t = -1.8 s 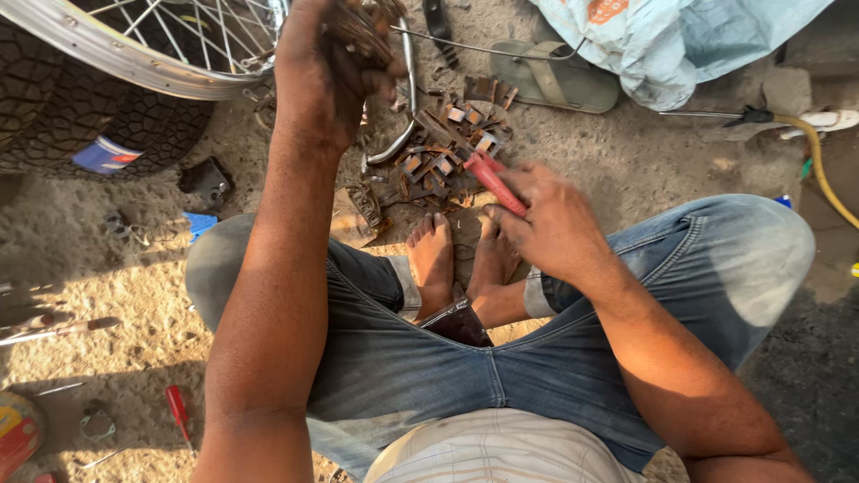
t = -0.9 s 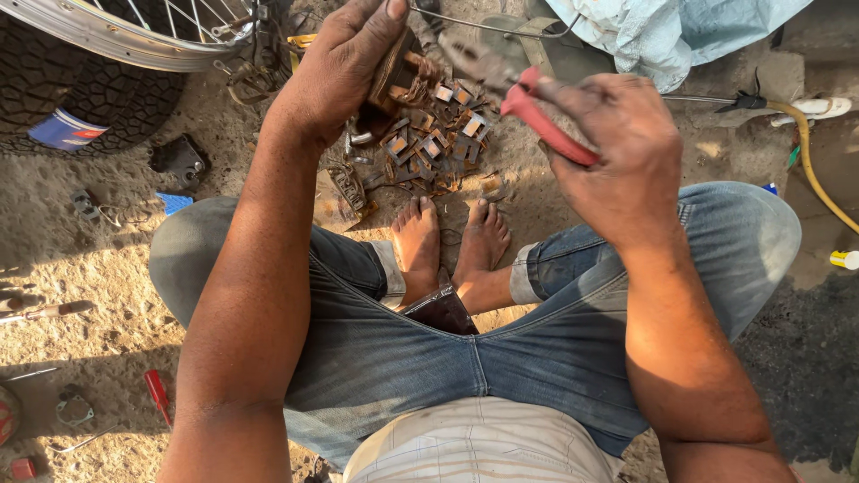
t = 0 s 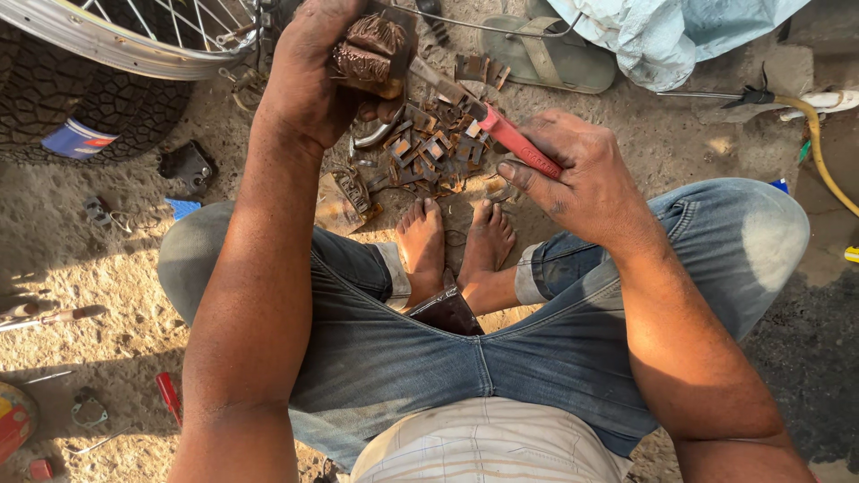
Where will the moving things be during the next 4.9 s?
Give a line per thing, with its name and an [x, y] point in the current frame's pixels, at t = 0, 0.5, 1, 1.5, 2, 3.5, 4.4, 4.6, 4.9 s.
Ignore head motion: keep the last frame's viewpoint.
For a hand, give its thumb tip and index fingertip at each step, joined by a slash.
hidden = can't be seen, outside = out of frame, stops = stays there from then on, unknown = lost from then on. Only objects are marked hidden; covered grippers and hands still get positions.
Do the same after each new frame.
red-handled pliers: [489, 119] [482, 125] [489, 117] [494, 119] [509, 107] [523, 108] [499, 129] [515, 145] [518, 136]
rusty transformer core with copper winding: [374, 55] [383, 63] [380, 46] [390, 42] [392, 50] [346, 42] [350, 32] [313, 12] [355, 27]
left hand: outside/[388, 31] [369, 1]/[390, 1] outside/[386, 5] outside outside outside/[335, 10] outside/[356, 13] outside outside
right hand: [504, 173]/[510, 136] [499, 177]/[505, 148] [497, 175]/[512, 160] [498, 180]/[515, 171] [511, 166]/[510, 137] [527, 154]/[541, 146] [518, 185]/[545, 176] [545, 188]/[558, 163] [541, 184]/[558, 162]

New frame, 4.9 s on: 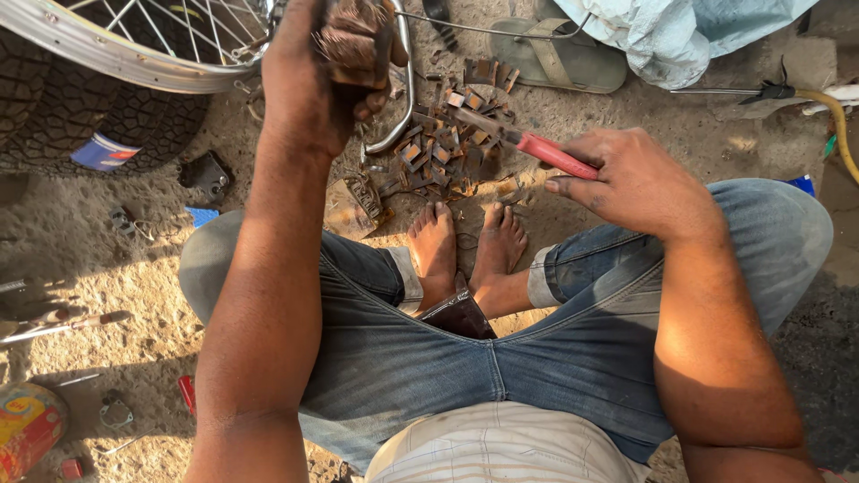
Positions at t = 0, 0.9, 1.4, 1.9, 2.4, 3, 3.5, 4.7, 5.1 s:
red-handled pliers: [523, 141] [537, 106] [514, 114] [516, 108] [475, 157] [476, 163] [468, 156] [453, 147] [450, 164]
rusty transformer core with copper winding: [357, 43] [445, 88] [428, 61] [418, 76] [383, 45] [310, 33] [369, 55] [370, 46] [324, 37]
left hand: outside/[370, 8] [424, 22]/[462, 33] [385, 16]/[439, 30] [363, 8]/[424, 32] [310, 13]/outside [228, 1]/outside outside [311, 6]/outside outside
right hand: [548, 188]/[565, 165] [550, 163]/[559, 118] [535, 148]/[527, 104] [540, 153]/[541, 97] [503, 193]/[487, 188] [497, 215]/[505, 204] [495, 208]/[485, 180] [477, 186]/[462, 173] [455, 216]/[468, 215]

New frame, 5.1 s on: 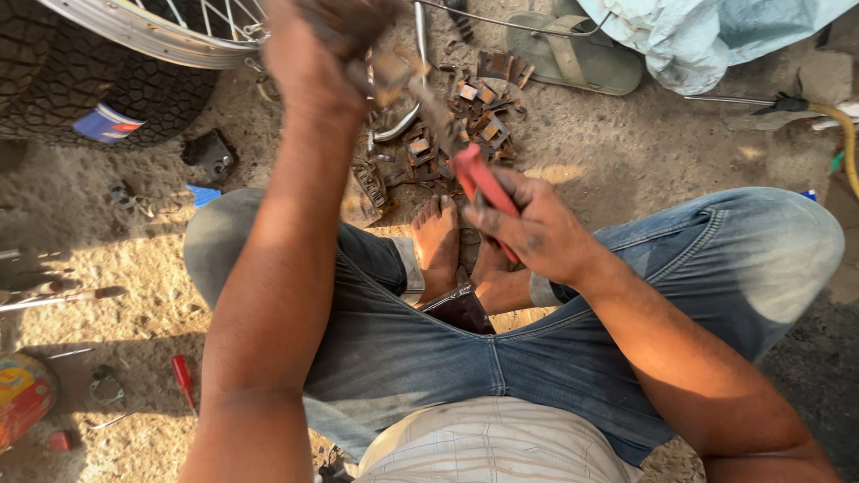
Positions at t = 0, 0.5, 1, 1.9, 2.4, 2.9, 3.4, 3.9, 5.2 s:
red-handled pliers: [466, 161] [484, 149] [505, 125] [527, 96] [527, 102] [533, 110] [573, 96] [510, 131] [534, 116]
rusty transformer core with copper winding: [346, 19] [364, 22] [429, 28] [435, 81] [435, 84] [436, 77] [426, 59] [416, 65] [440, 75]
left hand: outside outside [393, 12]/outside [432, 16]/[431, 83] [430, 22]/[440, 77] [415, 1]/[433, 62] outside/[447, 35] outside/[441, 22] [418, 7]/[475, 23]
right hand: [467, 214]/[480, 215] [499, 197]/[493, 174] [524, 187]/[510, 150] [542, 134]/[544, 94] [533, 130]/[538, 96] [546, 148]/[554, 100] [570, 144]/[610, 113] [525, 176]/[533, 154] [522, 173]/[534, 149]

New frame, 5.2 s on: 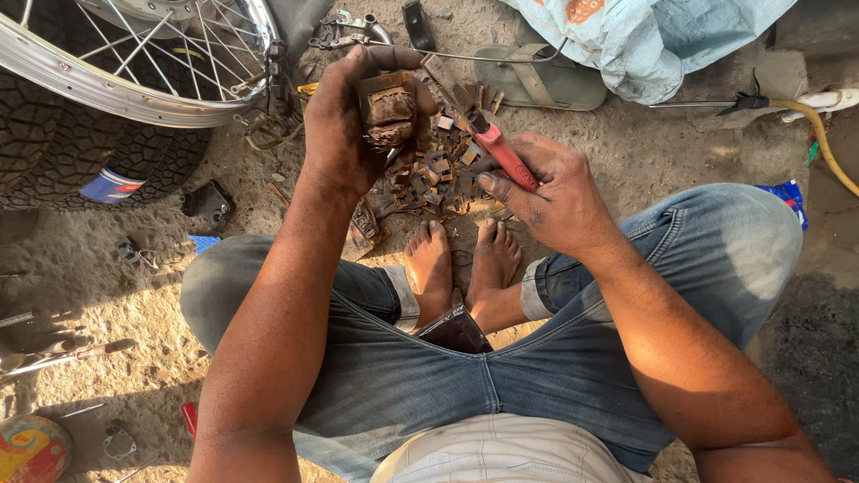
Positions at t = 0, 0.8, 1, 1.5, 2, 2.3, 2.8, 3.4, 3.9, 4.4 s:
red-handled pliers: [485, 133] [526, 101] [521, 112] [516, 110] [546, 105] [525, 124] [471, 147] [442, 172] [425, 176] [451, 187]
rusty transformer core with copper winding: [388, 109] [460, 105] [430, 101] [431, 98] [417, 87] [419, 86] [406, 84] [363, 80] [358, 74] [284, 46]
left hand: [355, 51]/[413, 57] [473, 168]/[451, 50] [450, 141]/[429, 54] [397, 68]/[435, 64] [387, 69]/[412, 46] [386, 64]/[406, 40] [372, 57]/[403, 37] [291, 65]/[360, 40] [281, 49]/[346, 40] [209, 29]/[249, 19]
right hand: [483, 187]/[491, 163] [506, 156]/[510, 124] [529, 147]/[529, 114] [516, 158]/[523, 120] [516, 153]/[529, 145] [514, 166]/[521, 134] [490, 185]/[491, 160] [454, 219]/[447, 212] [435, 217]/[429, 230] [472, 234]/[485, 218]

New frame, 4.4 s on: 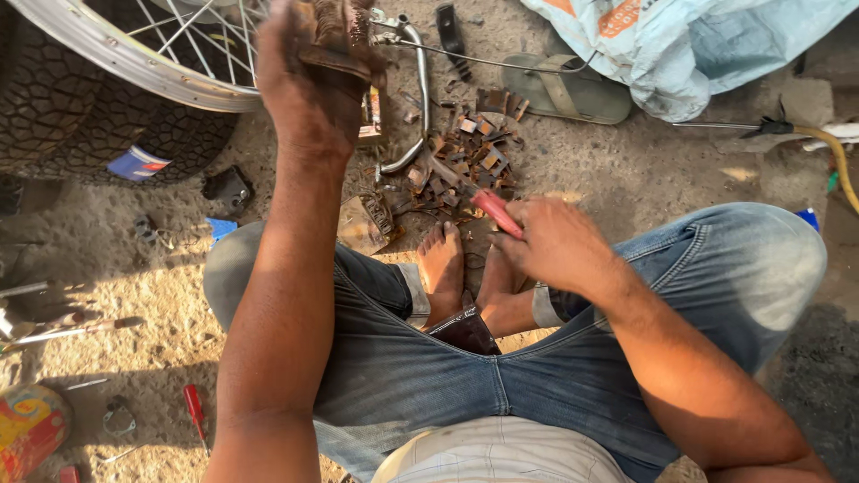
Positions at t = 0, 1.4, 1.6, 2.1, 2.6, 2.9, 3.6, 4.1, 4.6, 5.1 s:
red-handled pliers: [479, 196] [516, 145] [553, 128] [535, 139] [487, 176] [482, 172] [470, 172] [455, 192] [453, 196] [463, 195]
rusty transformer core with copper winding: [341, 38] [424, 125] [430, 118] [427, 119] [390, 87] [396, 88] [406, 94] [407, 99] [396, 110] [390, 98]
left hand: [274, 13]/[311, 8] [381, 28]/[440, 95] [377, 27]/[434, 91] [379, 27]/[431, 87] [288, 33]/[371, 9] [301, 49]/[365, 29] [316, 51]/[398, 52] [323, 41]/[402, 76] [308, 44]/[399, 79] [304, 43]/[385, 66]
right hand: [494, 244]/[509, 231] [536, 183]/[537, 145] [548, 167]/[559, 142] [540, 172]/[536, 157] [515, 234]/[504, 215] [503, 227]/[490, 184] [487, 227]/[476, 187] [448, 251]/[466, 242] [453, 240]/[458, 213] [463, 242]/[454, 207]

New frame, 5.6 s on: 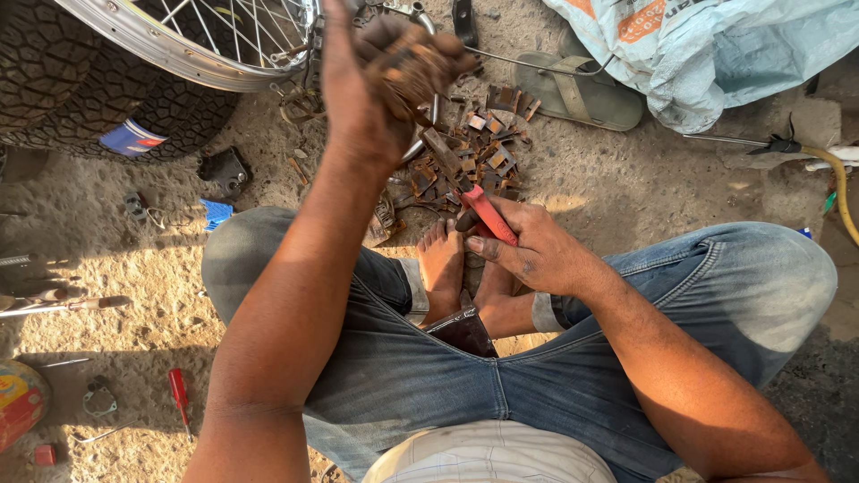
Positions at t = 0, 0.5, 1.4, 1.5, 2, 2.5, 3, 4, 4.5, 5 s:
red-handled pliers: [471, 195] [473, 184] [470, 203] [469, 204] [455, 197] [467, 206] [473, 189] [442, 232] [512, 190] [580, 130]
rusty transformer core with copper winding: [409, 75] [413, 80] [421, 86] [419, 87] [392, 66] [395, 75] [405, 74] [323, 17] [418, 35] [474, 122]
left hand: outside/[416, 34] [321, 21]/[417, 37] [375, 15]/[442, 60] [369, 18]/[436, 61] [328, 13]/[378, 22] [319, 16]/[385, 21] [332, 18]/[400, 29] outside [435, 41]/[416, 13] [475, 86]/[499, 74]
right hand: [471, 247]/[464, 217] [468, 237]/[468, 212] [488, 249]/[465, 241] [491, 251]/[465, 247] [457, 242]/[444, 230] [470, 249]/[452, 241] [481, 234]/[461, 217] [451, 283]/[449, 281] [534, 232]/[541, 213] [569, 180]/[585, 139]

